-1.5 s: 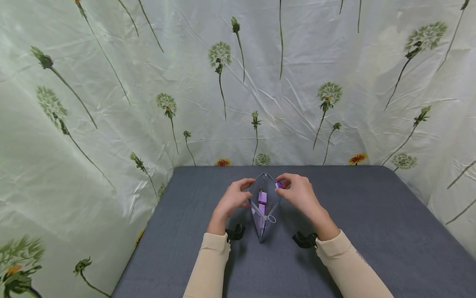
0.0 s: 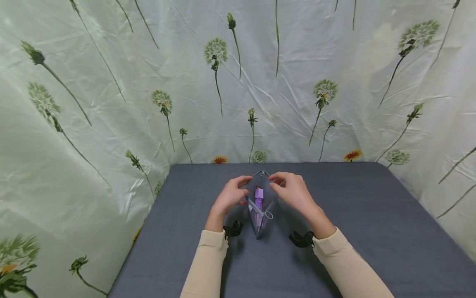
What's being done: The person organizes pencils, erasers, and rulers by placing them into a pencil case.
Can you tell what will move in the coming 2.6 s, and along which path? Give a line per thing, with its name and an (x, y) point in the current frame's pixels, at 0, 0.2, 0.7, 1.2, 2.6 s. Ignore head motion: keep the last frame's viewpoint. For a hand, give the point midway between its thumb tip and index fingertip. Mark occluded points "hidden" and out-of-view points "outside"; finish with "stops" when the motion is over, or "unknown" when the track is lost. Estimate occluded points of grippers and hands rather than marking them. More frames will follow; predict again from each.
translucent mesh pencil case: (260, 204) (261, 204) (266, 205) (274, 209) (276, 212)
left hand: (249, 185) (249, 185) (255, 185) (269, 187) (280, 215)
right hand: (267, 183) (272, 183) (290, 185) (306, 191) (309, 204)

